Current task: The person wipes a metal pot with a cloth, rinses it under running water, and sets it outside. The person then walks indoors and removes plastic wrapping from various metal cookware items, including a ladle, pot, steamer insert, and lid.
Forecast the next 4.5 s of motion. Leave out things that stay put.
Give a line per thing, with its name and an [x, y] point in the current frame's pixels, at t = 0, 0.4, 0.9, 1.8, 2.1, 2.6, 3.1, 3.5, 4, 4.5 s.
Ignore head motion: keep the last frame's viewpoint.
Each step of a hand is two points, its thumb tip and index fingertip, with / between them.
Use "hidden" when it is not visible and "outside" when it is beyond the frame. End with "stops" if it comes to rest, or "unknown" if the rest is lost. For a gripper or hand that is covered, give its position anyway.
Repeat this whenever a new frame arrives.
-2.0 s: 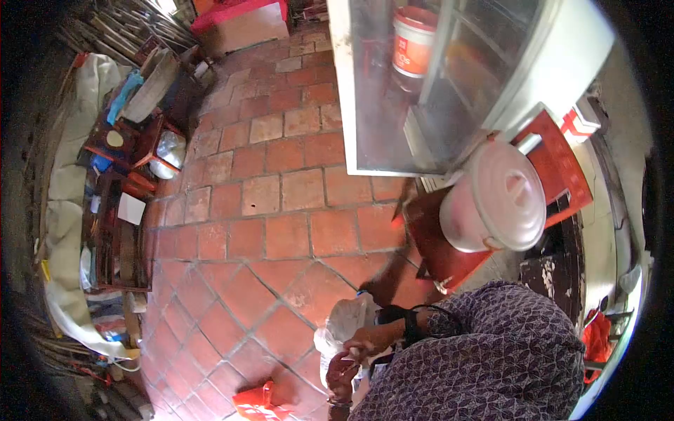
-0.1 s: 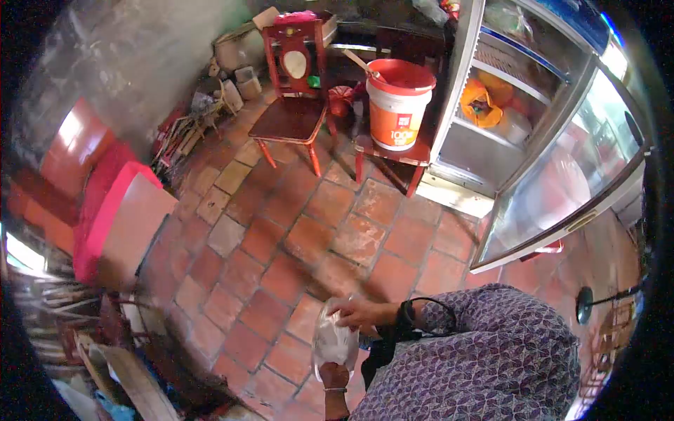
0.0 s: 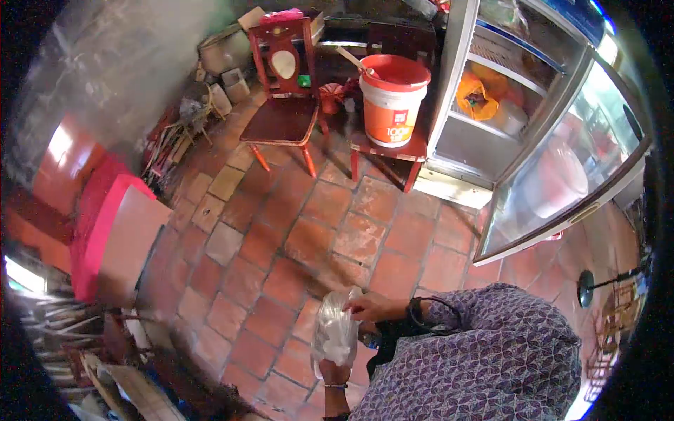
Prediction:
clear plastic bag: [335, 332] [341, 276] [311, 199] [278, 101] [276, 100] [271, 112] [266, 128] [272, 130] [264, 125] [276, 126]
perforated steel steamer pot: [334, 326] [331, 270] [300, 199] [284, 99] [284, 98] [278, 110] hidden hidden hidden hidden
left hand: [335, 350]/[338, 346] [341, 299]/[338, 298] [298, 217]/[297, 209] [249, 104]/[250, 104] [255, 99]/[257, 101] [270, 99]/[271, 102] [269, 101]/[272, 104] [267, 106]/[267, 109] [274, 107]/[277, 105] [267, 107]/[272, 104]
right hand: [349, 316]/[341, 309] [352, 292]/[343, 285] [314, 213]/[310, 214] [305, 103]/[302, 102] [303, 102]/[303, 101] [294, 120]/[295, 118] [299, 144]/[304, 145] [312, 147]/[314, 142] [287, 125]/[288, 124] [294, 145]/[294, 146]

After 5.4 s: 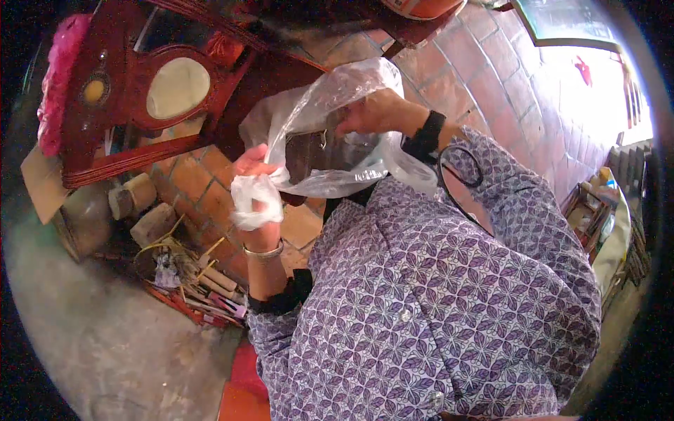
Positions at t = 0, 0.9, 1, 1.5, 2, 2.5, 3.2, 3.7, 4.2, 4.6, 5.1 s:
clear plastic bag: [321, 121] [323, 125] [331, 123] [342, 115] [347, 117] [350, 121] [328, 124] [332, 141] [339, 137] [335, 142] [322, 145]
perforated steel steamer pot: [326, 147] [328, 143] [330, 144] [350, 145] [356, 145] [355, 128] [322, 107] [313, 130] [320, 122] [327, 140] [320, 146]
left hand: [256, 176]/[266, 162] [243, 151]/[245, 138] [245, 152]/[248, 137] [263, 148]/[270, 131] [281, 159]/[292, 142] [296, 155]/[319, 144] [260, 197]/[290, 187] [279, 206]/[264, 180] [320, 135]/[327, 119] [320, 155]/[318, 108] [286, 70]/[291, 63]
right hand: [345, 129]/[345, 110] [375, 133]/[347, 113] [378, 150]/[347, 134] [404, 149]/[395, 123] [413, 139]/[408, 139] [409, 124]/[405, 118] [368, 108]/[367, 99] [361, 99]/[358, 101] [353, 132]/[348, 122] [355, 141]/[354, 122] [347, 164]/[343, 136]

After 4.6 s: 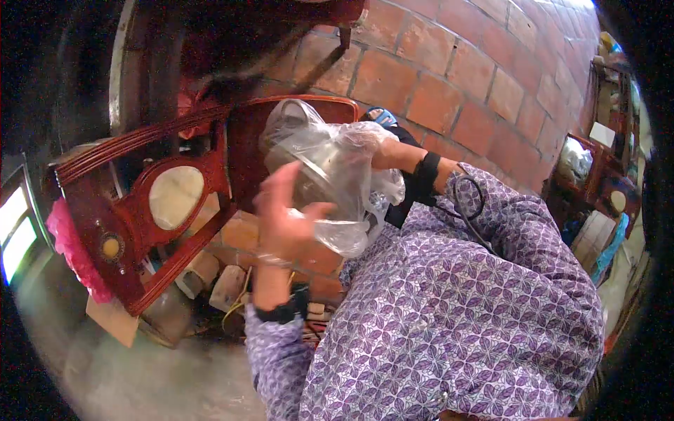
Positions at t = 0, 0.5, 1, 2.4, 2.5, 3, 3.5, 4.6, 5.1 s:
clear plastic bag: [332, 168] [319, 182] [326, 177] [332, 161] [333, 148] [347, 139] [344, 132] [331, 203] [300, 162]
perforated steel steamer pot: [324, 171] [319, 182] [325, 185] [333, 196] [335, 195] [339, 195] [337, 193] [333, 175] [303, 202]
left hand: [315, 200]/[292, 163] [253, 137]/[254, 127] [295, 166]/[274, 131] [283, 125]/[282, 118] [292, 125]/[285, 120] [304, 132]/[303, 121] [299, 128]/[301, 120] [316, 243]/[281, 229] [293, 227]/[282, 216]
right hand: [349, 159]/[340, 141] [349, 187]/[335, 161] [361, 184]/[345, 161] [356, 150]/[353, 147] [354, 121]/[354, 118] [355, 152]/[357, 156] [330, 156]/[321, 149] [371, 130]/[362, 122] [325, 211]/[328, 199]

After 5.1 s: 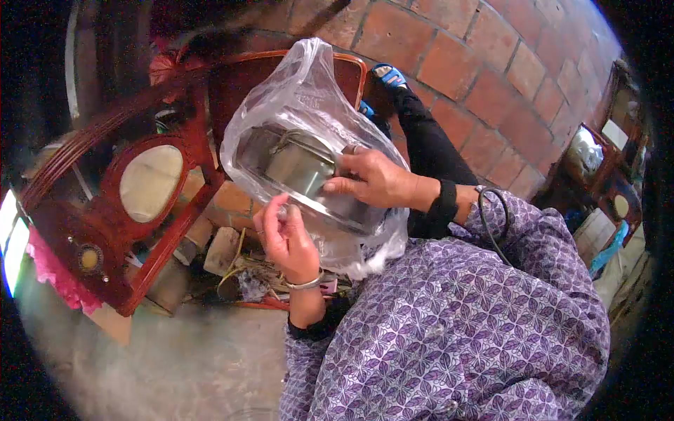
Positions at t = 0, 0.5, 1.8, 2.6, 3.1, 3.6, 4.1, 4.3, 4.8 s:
clear plastic bag: [305, 132] [295, 129] [350, 121] [357, 141] [378, 112] [425, 137] [437, 98] [445, 53] [446, 35]
perforated steel steamer pot: [307, 177] [290, 180] [309, 170] [319, 175] [311, 158] [356, 138] [393, 95] [396, 50] [398, 47]
glass lid with steel rim: [311, 160] [295, 173] [401, 123] [370, 152] [382, 134] [485, 91] [493, 73] [498, 38] [440, 8]
left hand: [296, 207]/[283, 194] [272, 197]/[242, 197] [274, 214]/[237, 184] [281, 194]/[258, 173] [271, 127]/[278, 119] [304, 139]/[297, 101] [338, 55]/[335, 30] [355, 35]/[348, 17] [363, 24]/[356, 14]
right hand: [333, 189]/[336, 174] [321, 239]/[312, 225] [428, 140]/[430, 123] [385, 206]/[386, 198] [433, 197]/[438, 189] [523, 136]/[520, 132] [535, 95]/[533, 94] [537, 87]/[533, 86] [466, 48]/[462, 32]

